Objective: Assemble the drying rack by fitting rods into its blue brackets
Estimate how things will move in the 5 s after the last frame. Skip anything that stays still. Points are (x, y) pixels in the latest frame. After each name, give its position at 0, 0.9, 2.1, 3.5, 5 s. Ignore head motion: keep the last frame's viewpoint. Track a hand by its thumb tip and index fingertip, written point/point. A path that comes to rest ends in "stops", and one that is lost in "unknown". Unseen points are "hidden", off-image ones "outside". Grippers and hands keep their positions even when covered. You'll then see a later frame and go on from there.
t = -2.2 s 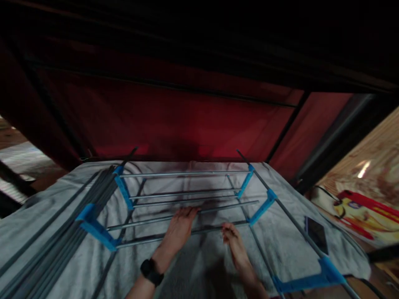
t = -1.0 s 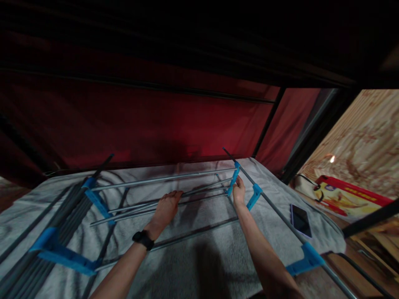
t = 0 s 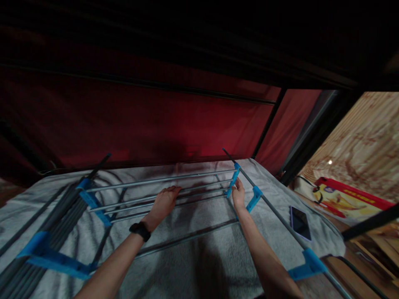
drying rack frame with blue brackets: (178, 214) (177, 220) (177, 229) (170, 229) (167, 229)
left hand: (175, 195)/(182, 190) (175, 197)/(184, 191) (176, 202)/(182, 194) (96, 204)/(92, 205) (97, 205)/(99, 205)
right hand: (233, 187)/(235, 178) (233, 191)/(238, 182) (175, 201)/(162, 198) (104, 218)/(99, 219) (90, 212)/(101, 209)

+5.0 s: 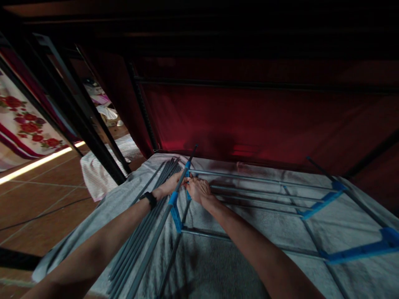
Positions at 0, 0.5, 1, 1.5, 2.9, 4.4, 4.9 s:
grey metal rod: (240, 192) (241, 192) (243, 191) (244, 192) (253, 189) stops
right hand: (185, 184)/(189, 184) (187, 186)/(189, 185) (193, 183)/(193, 184) (192, 184)/(193, 185) (207, 175)/(201, 174) (206, 173)/(200, 174) (207, 173)/(203, 169)

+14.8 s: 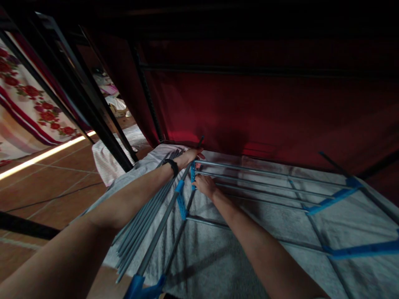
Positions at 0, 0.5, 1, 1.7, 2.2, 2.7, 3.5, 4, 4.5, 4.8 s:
right hand: (192, 184)/(196, 181) (192, 184)/(196, 183) (196, 185)/(196, 182) (199, 184)/(202, 184) (200, 185)/(202, 184) (200, 184)/(202, 183) (199, 185)/(201, 182) (218, 184)/(219, 185) stops

